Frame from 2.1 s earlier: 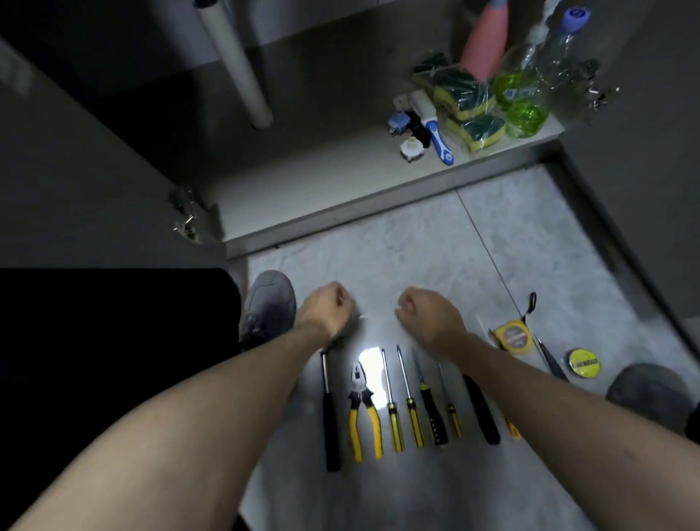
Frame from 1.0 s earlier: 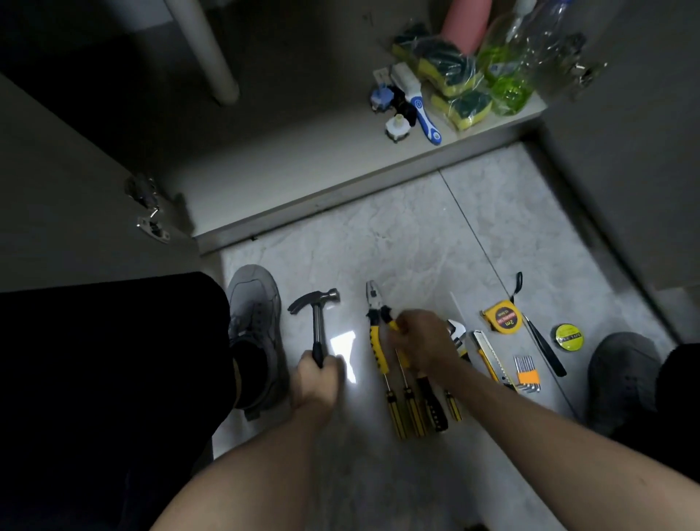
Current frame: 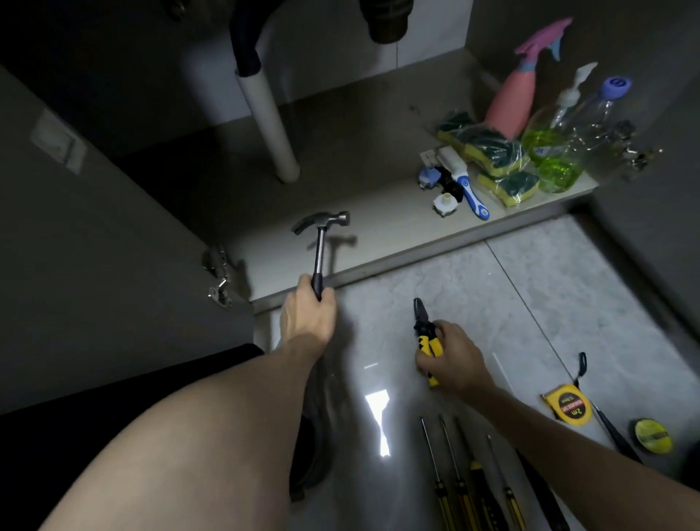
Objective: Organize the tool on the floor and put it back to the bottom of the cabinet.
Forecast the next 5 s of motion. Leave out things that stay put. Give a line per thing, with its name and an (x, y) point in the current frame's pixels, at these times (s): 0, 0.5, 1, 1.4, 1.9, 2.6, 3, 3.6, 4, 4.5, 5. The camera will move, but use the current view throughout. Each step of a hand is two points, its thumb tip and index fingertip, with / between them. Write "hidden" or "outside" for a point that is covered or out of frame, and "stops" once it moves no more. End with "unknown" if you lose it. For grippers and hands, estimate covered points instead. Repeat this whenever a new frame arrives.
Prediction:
claw hammer with black handle: (318, 276) (253, 237) stops
yellow-handled pliers: (427, 339) (377, 265) (330, 232) (333, 234) (289, 234) stops
yellow-handled screwdriver: (440, 485) (440, 485) (440, 485) (440, 485) (440, 485) (440, 485) (440, 485) (442, 488) (399, 473) (365, 342) (323, 230)
yellow-handled screwdriver: (460, 483) (460, 483) (460, 483) (460, 483) (460, 483) (460, 483) (460, 483) (460, 483) (457, 482) (431, 421) (386, 261)
left hand: (324, 290)/(319, 293) (259, 240)/(250, 247) (262, 251)/(248, 246) (259, 245)/(248, 243) (254, 267)/(247, 252) (362, 316)/(360, 303) (443, 474)/(429, 468) (454, 500)/(443, 502) (420, 489)/(398, 481) (362, 351)/(359, 349) (325, 232)/(312, 230)
right hand: (419, 357)/(426, 341) (370, 283)/(383, 258) (328, 242)/(334, 226) (337, 263)/(343, 243) (281, 261)/(295, 238) (443, 360)/(437, 362) (500, 485)/(503, 493) (536, 511)/(538, 520) (454, 496)/(466, 488) (431, 436)/(446, 444) (388, 277)/(403, 281)

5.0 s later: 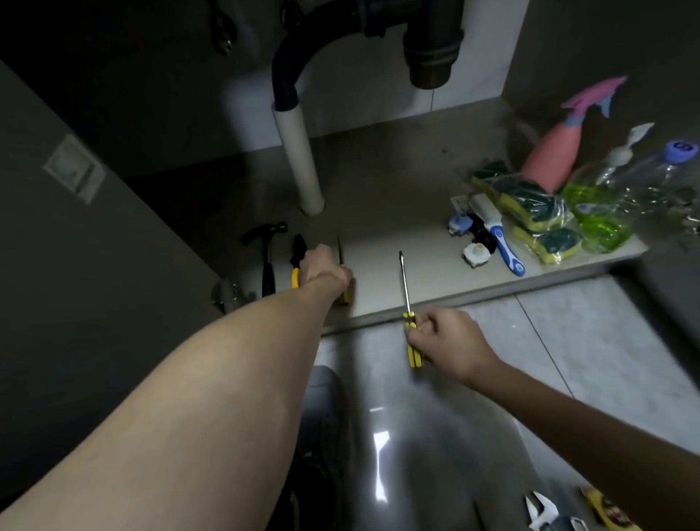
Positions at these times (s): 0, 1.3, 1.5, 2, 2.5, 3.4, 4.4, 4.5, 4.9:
yellow-handled pliers: (297, 263) (285, 270) (288, 271) (290, 279) (289, 279) (293, 285) stops
yellow-handled screwdriver: (342, 269) (311, 280) stops
yellow-handled screwdriver: (409, 313) (366, 275) (360, 276) (326, 272) (317, 271) (328, 282) stops
screwdriver with thick black and yellow grip: outside outside outside outside outside outside outside outside (414, 397)
small thin yellow screwdriver: outside outside outside outside outside outside outside outside (478, 404)
left hand: (344, 272)/(330, 268) (313, 274)/(303, 279) (293, 268)/(278, 266) (288, 286)/(274, 282) (279, 289)/(272, 279) outside outside outside (413, 388)/(397, 386)
right hand: (410, 331)/(427, 339) (365, 284)/(378, 289) (357, 286)/(372, 288) (318, 279)/(335, 277) (314, 275)/(329, 276) outside outside outside (471, 416)/(477, 412)

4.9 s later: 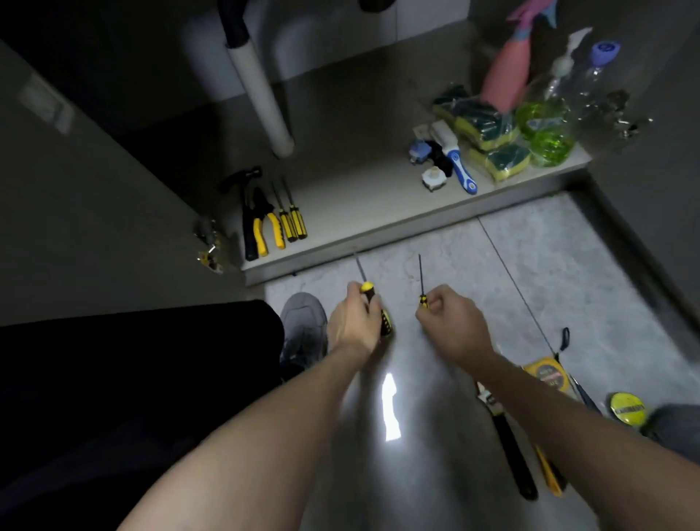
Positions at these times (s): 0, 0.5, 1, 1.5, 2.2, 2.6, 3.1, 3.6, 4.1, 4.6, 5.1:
screwdriver with thick black and yellow grip: (371, 296) (317, 200) (318, 206) (308, 208) stops
small thin yellow screwdriver: (422, 294) (354, 190) (349, 197) (347, 200) (322, 202) stops
adjustable wrench with black handle: (505, 436) (505, 436) (505, 436) (505, 436) (505, 436) (505, 436) (505, 436) (490, 430) (442, 402) (339, 268) (278, 220)
yellow utility knife: (548, 466) (548, 466) (548, 466) (548, 466) (548, 466) (548, 466) (548, 466) (560, 443) (555, 413) (416, 232) (324, 192)
left hand: (375, 294)/(363, 295) (324, 196)/(307, 198) (313, 195)/(307, 201) (308, 196)/(295, 194) (289, 214)/(281, 216) (355, 278)/(348, 283) (490, 431)/(468, 427) (514, 425)/(495, 436) (452, 386)/(458, 399) (346, 256)/(340, 269) (279, 202)/(273, 214)
right hand: (424, 311)/(430, 308) (356, 202)/(362, 203) (348, 205)/(356, 206) (345, 206)/(353, 208) (321, 207)/(333, 211) (439, 272)/(441, 284) (544, 437)/(557, 441) (541, 452)/(551, 447) (531, 424)/(544, 431) (414, 253)/(425, 257) (326, 205)/(340, 206)

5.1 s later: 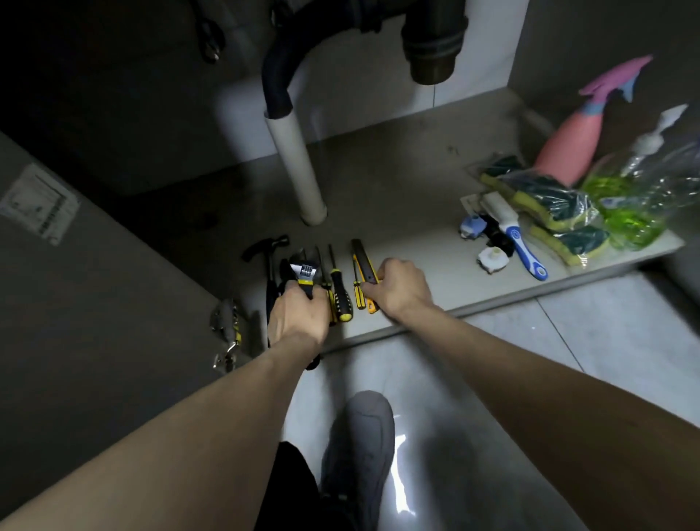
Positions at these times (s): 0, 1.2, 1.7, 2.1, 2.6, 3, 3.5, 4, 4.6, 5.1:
adjustable wrench with black handle: (307, 301) (399, 269) (414, 278) stops
yellow utility knife: (365, 274) hidden (373, 288) stops
yellow tape measure: (651, 527) (651, 527) (651, 527) (651, 527) outside outside (509, 516) (440, 263) (404, 258) (406, 253)
hex key set in orange holder: outside outside outside outside outside outside (590, 460) (498, 284) (440, 286) (435, 286)
left hand: (312, 284)/(303, 295) (396, 255)/(386, 251) (485, 302)/(481, 297) outside/(615, 518) outside/(673, 528) outside/(604, 514) outside/(519, 489) (441, 286)/(442, 248) (409, 278)/(405, 248) (402, 241)/(397, 227)
right hand: (365, 285)/(380, 285) (492, 343)/(487, 349) (602, 452)/(608, 468) outside outside outside (586, 445)/(594, 430) (500, 275)/(513, 271) (440, 286)/(443, 278) (425, 288)/(440, 280)

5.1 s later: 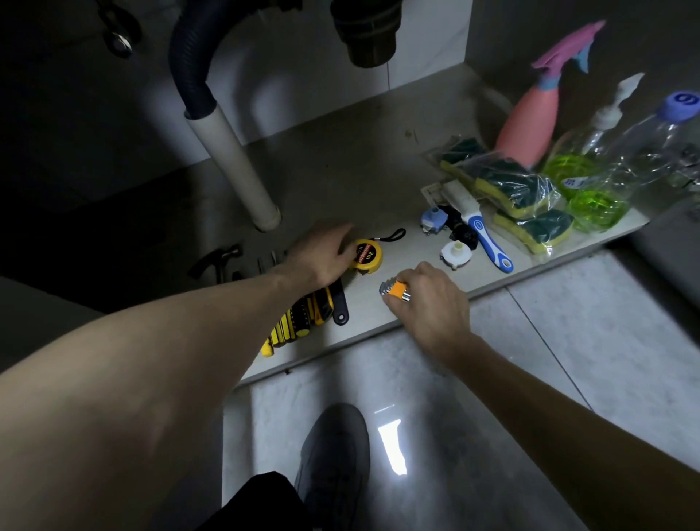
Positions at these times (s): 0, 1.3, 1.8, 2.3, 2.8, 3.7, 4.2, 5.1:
hex key set in orange holder: (397, 289) (367, 287) stops
slim black-handled tool: outside outside outside outside outside (554, 517) (408, 266) (393, 265)
PVC tape roll with yellow label: outside outside outside outside outside (628, 444) (460, 293) (425, 278)
left hand: (358, 243)/(354, 227) (350, 257)/(359, 234) (382, 259)/(389, 246) outside/(593, 517) outside (499, 491)/(498, 467) (396, 267)/(395, 263) (387, 265)/(400, 254)
right hand: (386, 292)/(402, 281) (363, 290)/(387, 289) (465, 360)/(463, 371) outside outside (622, 448)/(604, 431) (440, 298)/(455, 275) (417, 289)/(428, 266)

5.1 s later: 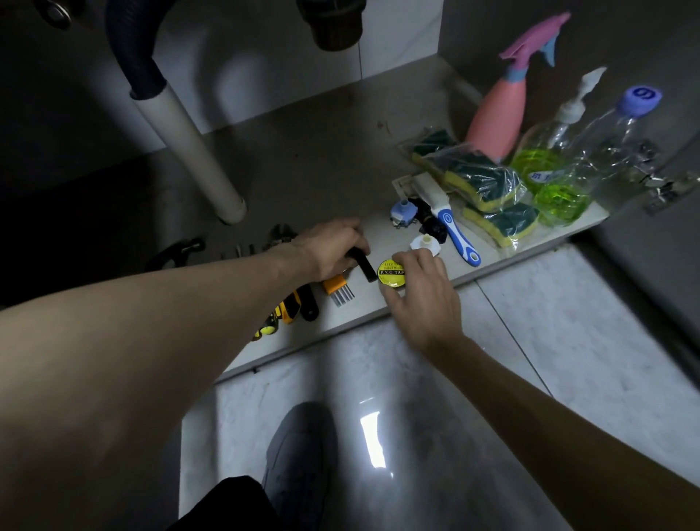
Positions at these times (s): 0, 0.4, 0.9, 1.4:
slim black-handled tool: (359, 259) (357, 261) (366, 233) (361, 248)
PVC tape roll with yellow label: (393, 273) (392, 270) (406, 272) (405, 267)
left hand: (356, 259)/(369, 248) (353, 259)/(366, 252) (352, 234)/(359, 232) (349, 246)/(359, 246)
right hand: (385, 284)/(396, 260) (382, 282)/(394, 261) (392, 287)/(410, 263) (390, 284)/(400, 263)

